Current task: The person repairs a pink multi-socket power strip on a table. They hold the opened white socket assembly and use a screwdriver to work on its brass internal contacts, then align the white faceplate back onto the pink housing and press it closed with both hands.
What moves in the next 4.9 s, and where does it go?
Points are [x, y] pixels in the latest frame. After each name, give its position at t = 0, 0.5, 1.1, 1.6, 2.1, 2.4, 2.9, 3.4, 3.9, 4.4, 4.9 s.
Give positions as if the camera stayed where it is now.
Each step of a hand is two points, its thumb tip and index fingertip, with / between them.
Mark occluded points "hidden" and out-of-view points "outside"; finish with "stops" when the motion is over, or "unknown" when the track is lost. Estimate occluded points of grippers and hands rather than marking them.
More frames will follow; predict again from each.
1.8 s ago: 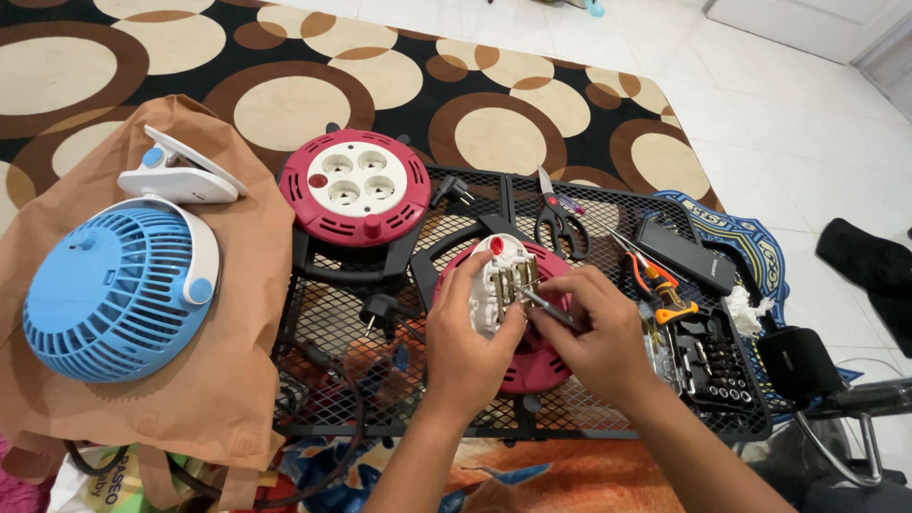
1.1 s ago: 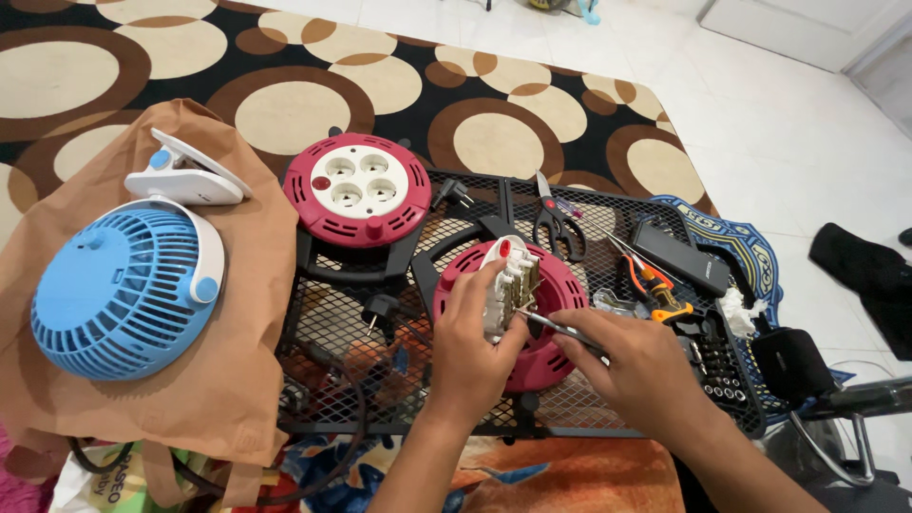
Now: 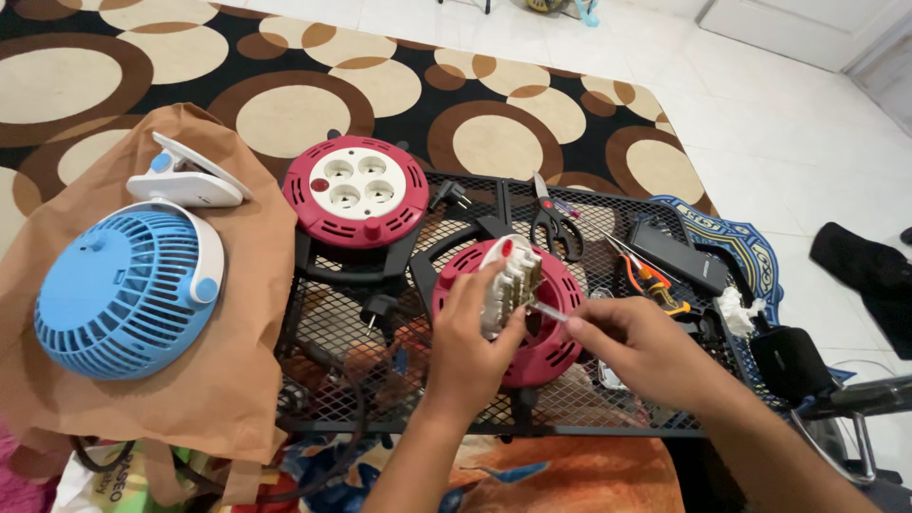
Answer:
slim gray screwdriver: [567, 319] [580, 276] [570, 279] [564, 277] [578, 283] [663, 287] [618, 346] [627, 337] [565, 300] [559, 295] [566, 288]
left hand: [520, 312]/[503, 264] [509, 308]/[493, 253] [516, 306]/[487, 256] [514, 308]/[496, 262] [512, 310]/[497, 263] [516, 309]/[497, 262] [523, 308]/[504, 259] [517, 312]/[500, 263] [511, 313]/[495, 264] [519, 315]/[505, 266] [527, 314]/[514, 263]
right hand: [568, 330]/[563, 341] [534, 306]/[541, 278] [519, 312]/[530, 282] [515, 311]/[526, 284] [544, 299]/[537, 282] [629, 307]/[647, 310] [603, 372]/[604, 354] [616, 344]/[624, 338] [535, 321]/[546, 303] [530, 313]/[539, 294] [536, 304]/[547, 281]

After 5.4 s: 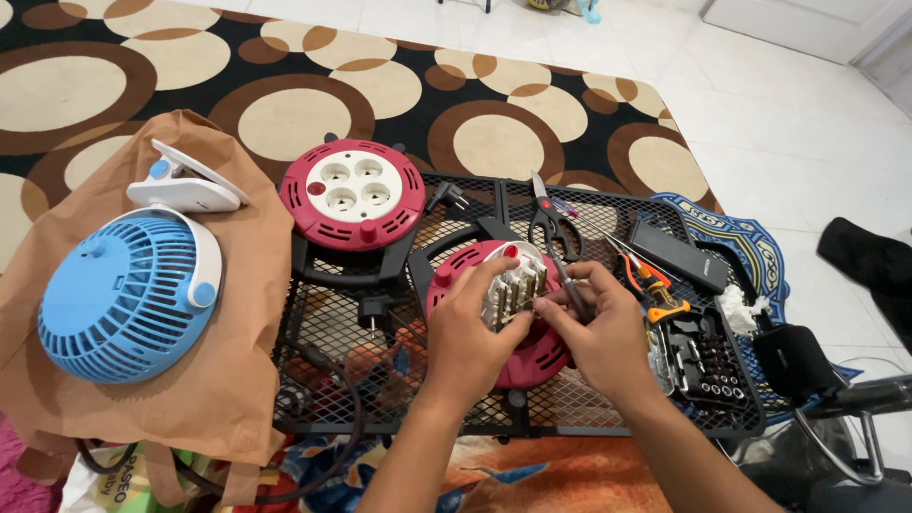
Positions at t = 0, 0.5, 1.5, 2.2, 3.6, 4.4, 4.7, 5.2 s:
slim gray screwdriver: [569, 286] [565, 288] [562, 293] [560, 293] [585, 328] [576, 332] stops
right hand: [541, 304]/[554, 282] [542, 304]/[548, 285] [542, 300]/[551, 284] [536, 305]/[546, 286] [588, 339]/[585, 317] [576, 343]/[571, 322] stops

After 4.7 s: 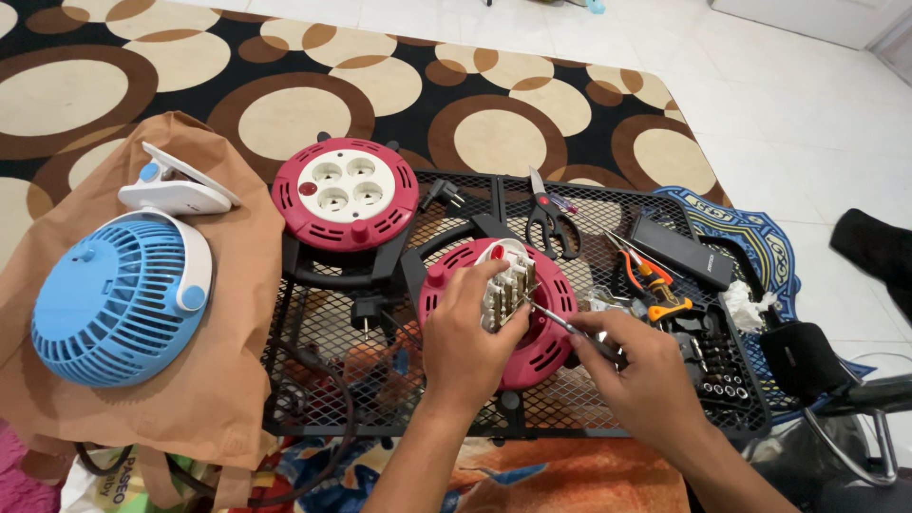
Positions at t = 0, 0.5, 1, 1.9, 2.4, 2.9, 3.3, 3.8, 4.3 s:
slim gray screwdriver: [576, 331] [577, 329] [585, 332] [606, 323] [549, 297] [522, 298] [524, 295] [530, 296] [529, 304]
left hand: [525, 308]/[503, 265] [528, 308]/[508, 266] [536, 310]/[522, 271] [538, 305]/[516, 264] [523, 310]/[497, 263] [505, 321]/[483, 264] stops
right hand: [577, 341]/[571, 321] [576, 338]/[573, 319] [587, 344]/[582, 317] [593, 341]/[603, 316] [536, 305]/[540, 294] [511, 307]/[517, 300] [518, 305]/[524, 296] [523, 306]/[527, 297] [522, 314]/[528, 303]

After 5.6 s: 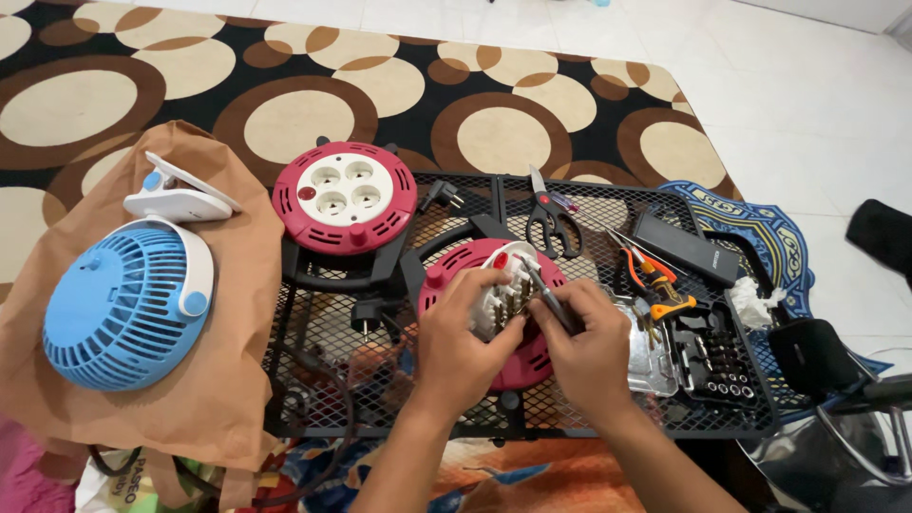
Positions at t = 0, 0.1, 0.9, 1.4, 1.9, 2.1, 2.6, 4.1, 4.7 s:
white socket assembly with brass contacts: [506, 289] [504, 289] [503, 284] [500, 285] [502, 285] [501, 285] [517, 288] [525, 290] [517, 289]
slim gray screwdriver: [550, 298] [549, 299] [577, 311] [578, 328] [578, 327] [578, 327] [586, 328] [594, 322] [587, 325]
right hand: [536, 302]/[545, 303] [537, 302]/[544, 299] [585, 327]/[584, 309] [578, 339]/[578, 319] [578, 339]/[576, 318] [578, 337]/[579, 317] [587, 344]/[581, 317] [602, 324]/[615, 339] [575, 330]/[587, 323]

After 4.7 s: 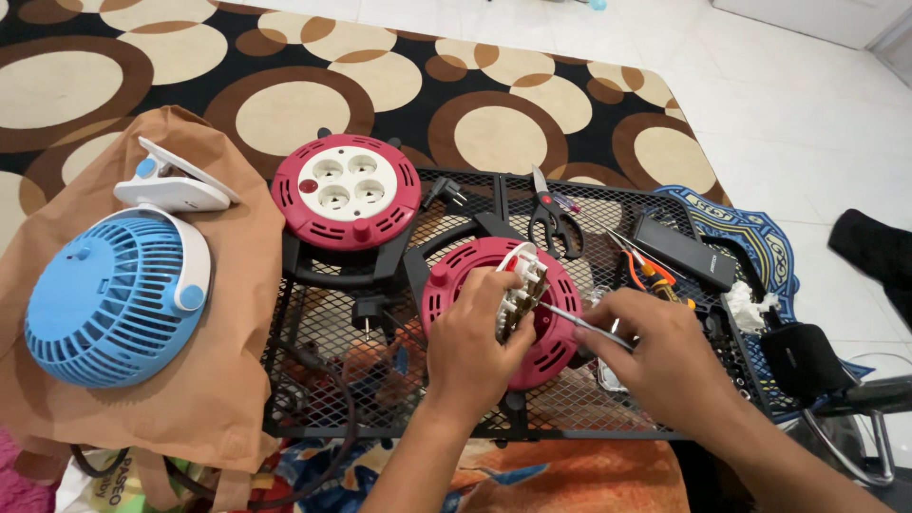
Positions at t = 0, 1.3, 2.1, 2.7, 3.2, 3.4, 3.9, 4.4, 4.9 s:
slim gray screwdriver: [587, 326] [587, 311] [572, 321] [572, 325] [569, 321] [576, 319] [579, 315] stops
left hand: [530, 315]/[517, 282] [536, 308]/[517, 278] [519, 313]/[501, 285] [519, 315]/[501, 286] [517, 312]/[498, 282] [520, 311]/[501, 282] [528, 313]/[510, 281] stops
right hand: [576, 331]/[587, 324] [612, 334]/[591, 305] [570, 327]/[575, 325] [568, 332]/[571, 329] [566, 331]/[567, 313] [570, 325]/[569, 315] [573, 320]/[571, 326] [577, 319]/[586, 316] [574, 315]/[581, 305]

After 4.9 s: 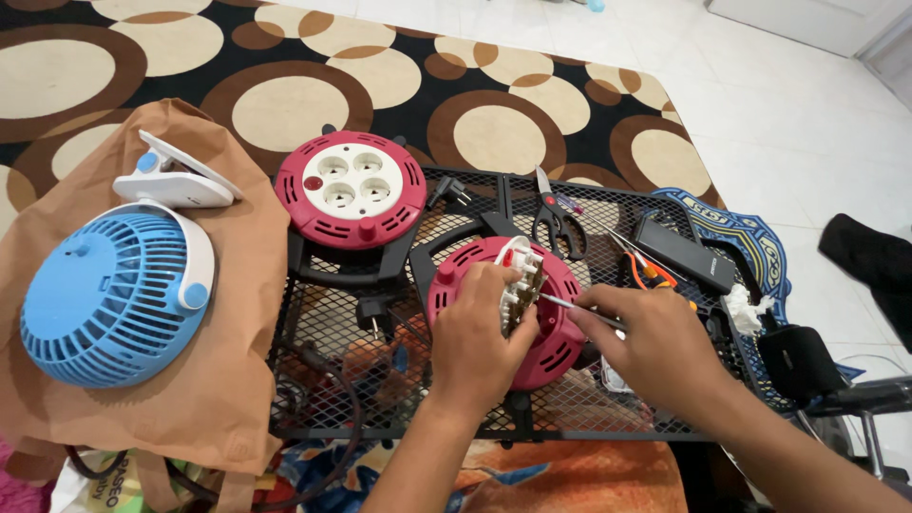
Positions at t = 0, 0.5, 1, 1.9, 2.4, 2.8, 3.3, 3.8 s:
slim gray screwdriver: [584, 312] [584, 311] [581, 305] [586, 311] [590, 331] [586, 332] [591, 318] [590, 318]
right hand: [576, 316]/[582, 306] [575, 315]/[585, 311] [581, 323]/[594, 315] [581, 305]/[592, 335] [585, 342]/[584, 321] [579, 340]/[572, 319] [592, 328]/[590, 309] [591, 327]/[591, 318]

